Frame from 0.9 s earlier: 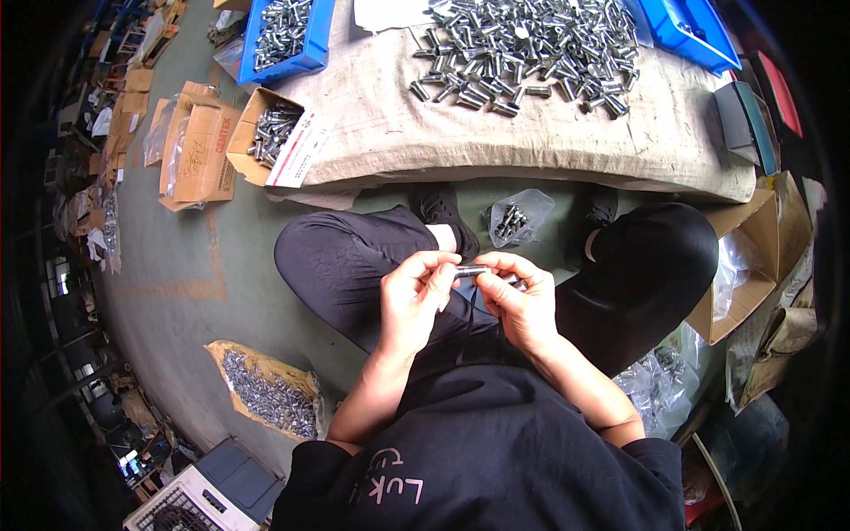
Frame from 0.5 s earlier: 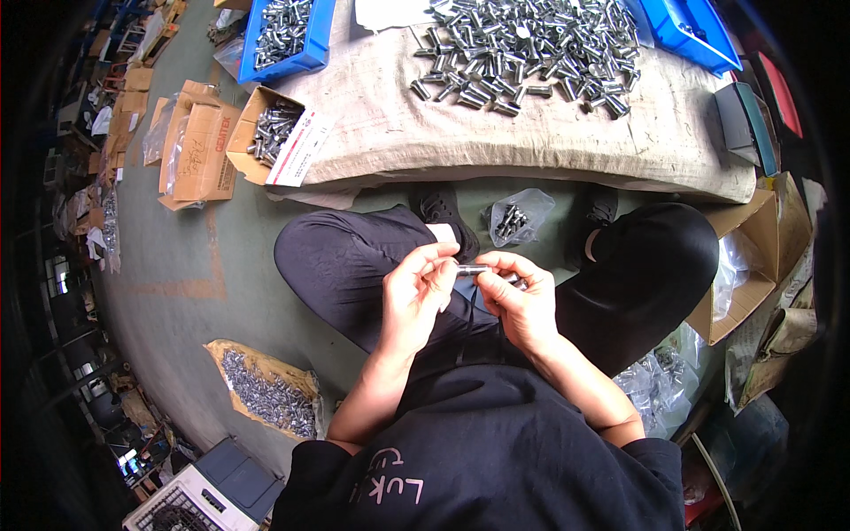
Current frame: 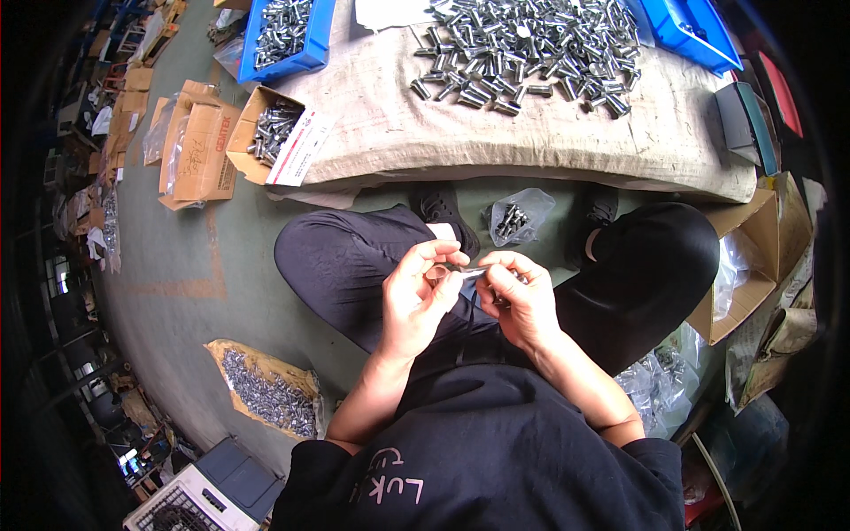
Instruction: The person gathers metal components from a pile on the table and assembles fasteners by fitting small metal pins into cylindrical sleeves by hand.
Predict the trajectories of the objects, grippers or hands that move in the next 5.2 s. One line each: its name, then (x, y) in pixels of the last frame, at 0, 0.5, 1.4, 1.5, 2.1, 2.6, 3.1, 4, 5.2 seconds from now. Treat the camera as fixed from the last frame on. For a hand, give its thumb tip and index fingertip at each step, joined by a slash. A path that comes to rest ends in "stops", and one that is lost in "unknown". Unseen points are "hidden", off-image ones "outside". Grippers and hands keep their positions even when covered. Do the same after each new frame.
flanged metal sleeve: (466, 271) (441, 280) hidden hidden hidden hidden hidden hidden hidden
left hand: (454, 275)/(453, 247) (431, 256)/(444, 245) (435, 261)/(455, 264) (437, 261)/(455, 264) (458, 276)/(460, 258) (448, 265)/(454, 256) (456, 272)/(460, 258) stops
right hand: (493, 268)/(483, 262) (472, 284)/(479, 281) (476, 282)/(474, 271) (474, 282)/(473, 271) (481, 276)/(477, 264) stops

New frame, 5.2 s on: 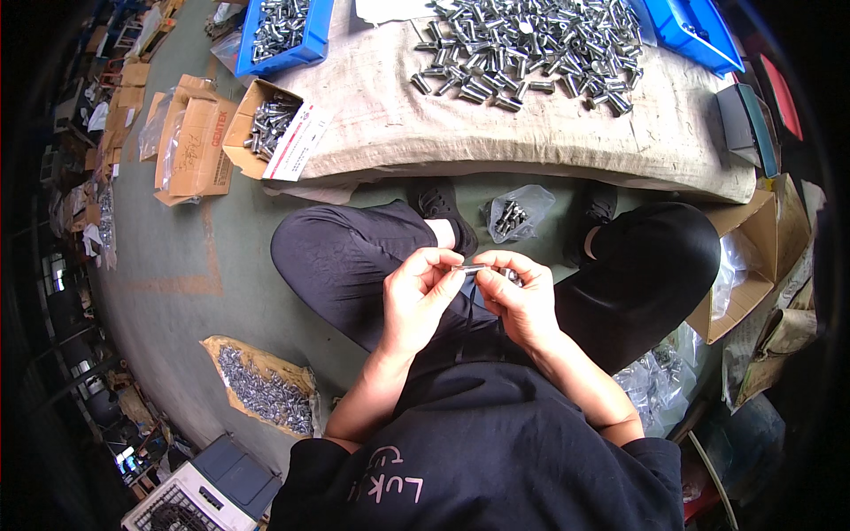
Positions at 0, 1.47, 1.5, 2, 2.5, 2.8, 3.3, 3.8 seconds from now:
flanged metal sleeve: (471, 268) (480, 271) (481, 273) (427, 298) hidden hidden hidden hidden
flanged metal sleeve: hidden hidden hidden hidden (461, 288) (474, 270) stops
handful of metal sleeves: (510, 276) (509, 278) (509, 280) (495, 292) (487, 296) (498, 289) (498, 293) (498, 296)
left hand: (459, 271)/(458, 257) (463, 272)/(462, 257) (463, 271)/(463, 256) (377, 234)/(432, 233) (422, 259)/(447, 235) (453, 266)/(457, 260) (461, 280)/(459, 258) (450, 273)/(451, 261)
right hand: (480, 275)/(476, 260) (482, 275)/(476, 266) (484, 274)/(477, 266) (477, 293)/(473, 280) (455, 300)/(454, 279) (485, 274)/(475, 259) unknown

